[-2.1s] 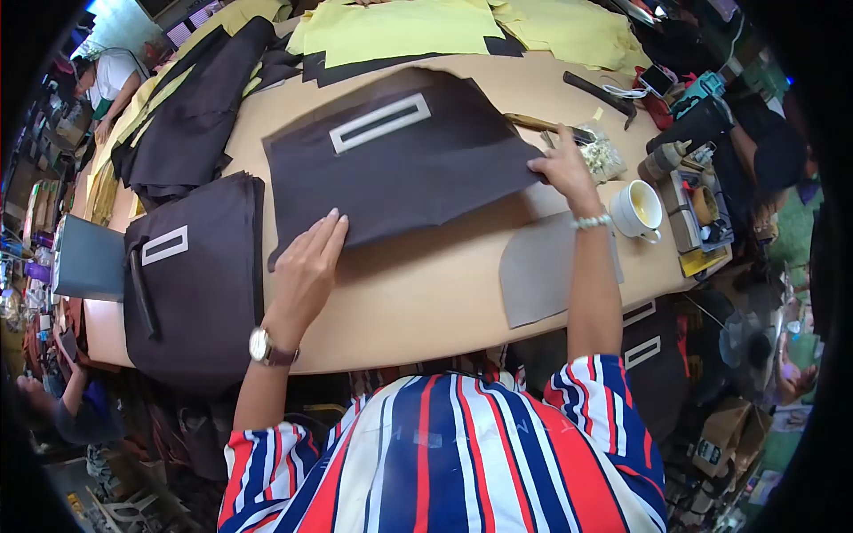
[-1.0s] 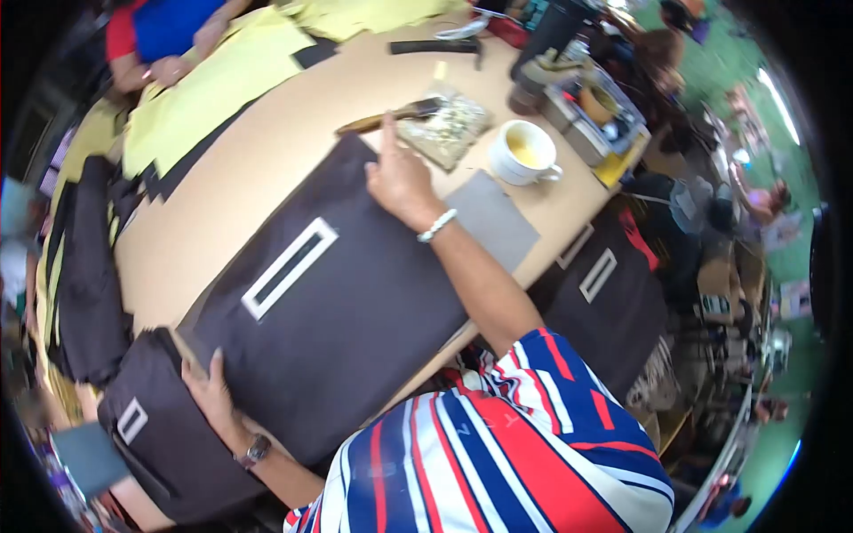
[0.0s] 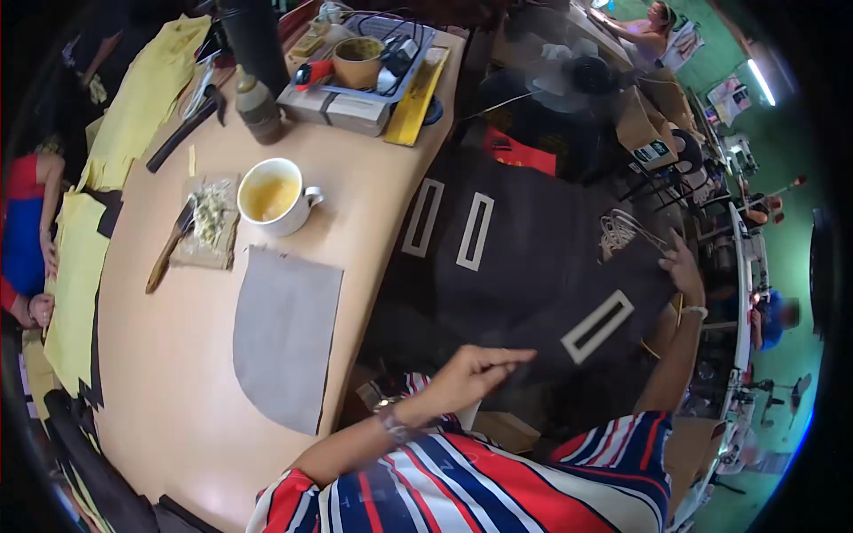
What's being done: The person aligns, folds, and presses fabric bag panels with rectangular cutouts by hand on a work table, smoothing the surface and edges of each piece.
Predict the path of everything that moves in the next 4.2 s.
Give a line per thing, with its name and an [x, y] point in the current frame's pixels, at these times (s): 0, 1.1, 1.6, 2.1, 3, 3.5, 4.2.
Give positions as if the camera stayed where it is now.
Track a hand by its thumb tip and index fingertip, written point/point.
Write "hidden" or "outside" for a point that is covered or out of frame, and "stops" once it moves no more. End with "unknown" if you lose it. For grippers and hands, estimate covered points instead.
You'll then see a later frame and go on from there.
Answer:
dark brown fabric panel with rectangular cutout: [573, 326] [518, 293] [540, 279] stops
grey piece with one rounded corner: [284, 333] [284, 333] [284, 333] [219, 432] [181, 371] stops
left hand: [507, 371]/[530, 355] [488, 347]/[481, 331] [347, 402]/[312, 366] [268, 486]/[234, 475] outside outside outside
right hand: [663, 263]/[670, 229] [528, 177]/[537, 153] [413, 218]/[424, 174] [246, 368]/[213, 330] outside outside [188, 502]/[151, 466]

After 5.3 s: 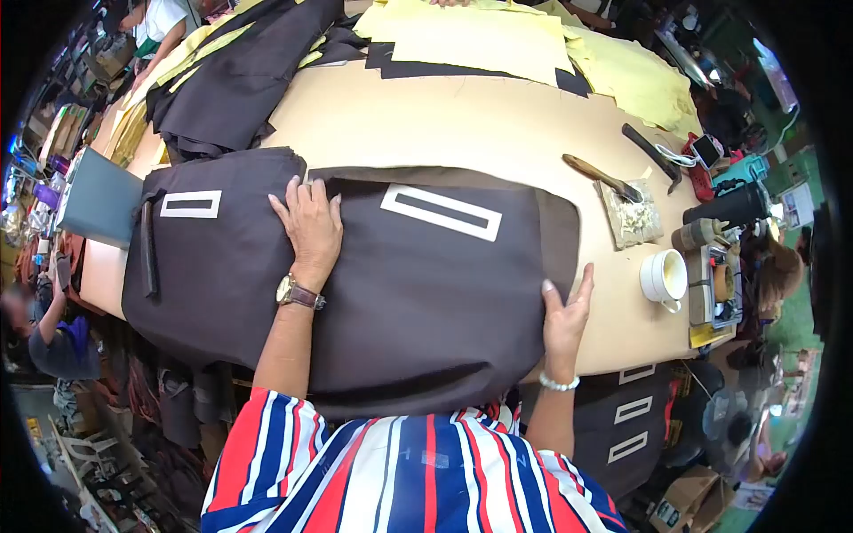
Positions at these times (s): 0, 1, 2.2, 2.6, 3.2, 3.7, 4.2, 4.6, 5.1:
dark brown fabric panel with rectangular cutout: [433, 286] [454, 294] [467, 303] [466, 301] [465, 298] [458, 300] stops
left hand: [332, 200]/[317, 177] [319, 269]/[328, 240] [425, 278]/[428, 236] unknown
right hand: [548, 284]/[590, 264] [594, 260]/[631, 231] [656, 294]/[686, 278] [645, 279]/[670, 280] [689, 296]/[684, 290] [562, 286]/[530, 248] [529, 260]/[516, 224] [525, 270]/[527, 235] [524, 256]/[514, 218]

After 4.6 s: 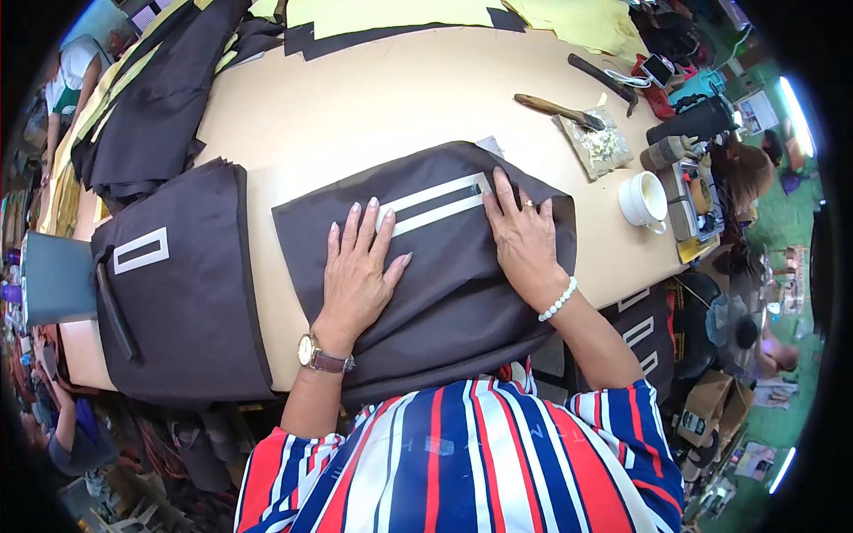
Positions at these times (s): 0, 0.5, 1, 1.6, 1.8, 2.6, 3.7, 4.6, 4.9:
right hand: [503, 222]/[497, 185] [498, 208]/[479, 170] [494, 214]/[475, 174] [475, 221]/[465, 180] [451, 224]/[441, 184] [405, 240]/[386, 201] [476, 224]/[472, 199] [434, 244]/[410, 209] [425, 244]/[415, 201]

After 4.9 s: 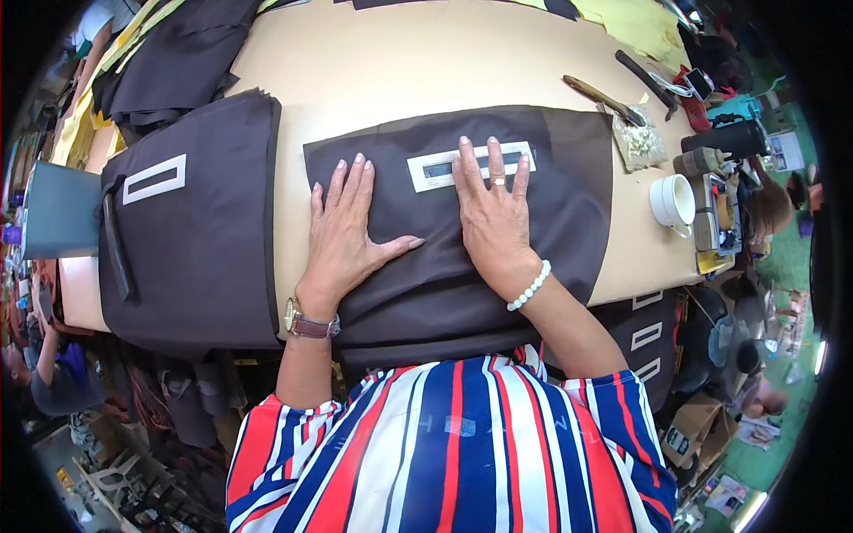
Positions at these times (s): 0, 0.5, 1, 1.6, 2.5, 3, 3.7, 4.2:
dark brown fabric panel with rectangular cutout: [453, 233] [455, 233] [458, 234] [459, 235] [466, 234] [461, 235] [495, 236] [486, 230]
right hand: [463, 202]/[459, 156] [469, 212]/[430, 184] [477, 184]/[484, 153] [454, 192]/[445, 153] [457, 207]/[438, 174] [587, 230]/[589, 202] [607, 262]/[632, 242] [593, 190]/[636, 164]

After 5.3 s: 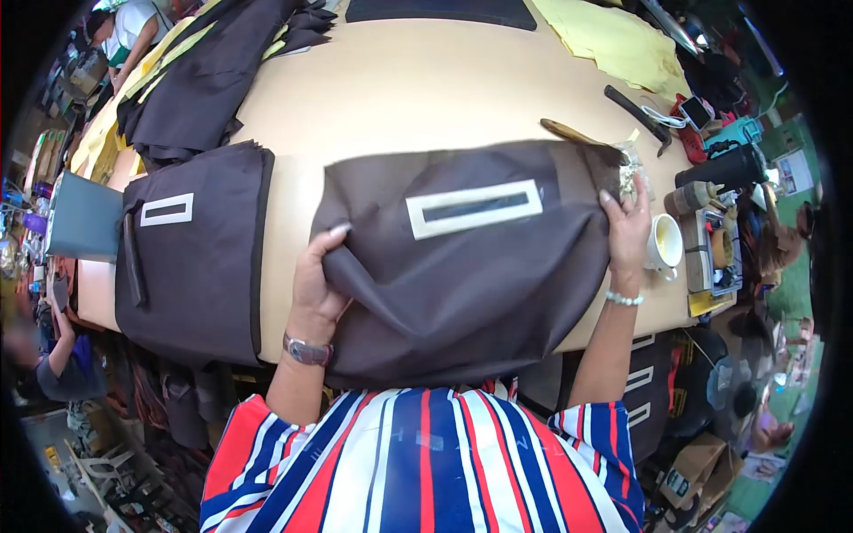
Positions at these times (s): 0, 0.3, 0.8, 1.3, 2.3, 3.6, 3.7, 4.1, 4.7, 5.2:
dark brown fabric panel with rectangular cutout: [460, 260] [492, 313] [522, 308] [562, 311] [502, 283] [453, 231] [441, 210] outside [455, 230] [454, 235]
grey piece with one rounded corner: [493, 179] [493, 179] [493, 179] [470, 166] [437, 150] hidden hidden [400, 107] stops
left hand: [341, 237]/[357, 224] [416, 309]/[426, 285] [423, 317]/[440, 311] [499, 259]/[511, 246] [368, 146]/[367, 143] [287, 97]/[292, 71] [281, 51]/[289, 32] unknown
right hand: [606, 197]/[635, 176] [607, 266]/[635, 247] [653, 265]/[681, 248] [662, 301]/[694, 291] [634, 284]/[670, 271] [647, 165]/[646, 152] [614, 97]/[611, 93] outside [594, 300]/[628, 268] [581, 174]/[620, 149]

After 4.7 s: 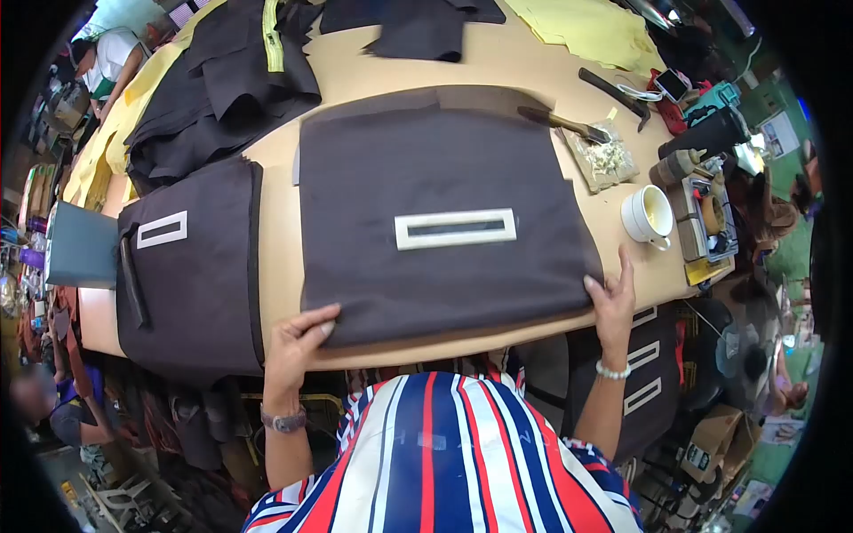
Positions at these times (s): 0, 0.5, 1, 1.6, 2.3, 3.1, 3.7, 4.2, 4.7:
dark brown fabric panel with rectangular cutout: [443, 220] [443, 226] [430, 194] [430, 192] [450, 200] [454, 197] [457, 194] [609, 271] [634, 429]
left hand: [328, 322]/[333, 300] [327, 182]/[332, 164] [314, 138]/[315, 122] [316, 136]/[307, 111] [425, 278]/[422, 233] [333, 227]/[307, 218] [318, 156]/[318, 129] [476, 215]/[497, 184] [601, 399]/[627, 402]
right hand: [589, 276]/[620, 241] [562, 154]/[597, 126] [535, 113]/[562, 80] [530, 98]/[559, 68] [530, 290]/[559, 251] [540, 167]/[592, 141] [543, 124]/[571, 98] [699, 299]/[716, 287] [694, 422]/[711, 405]

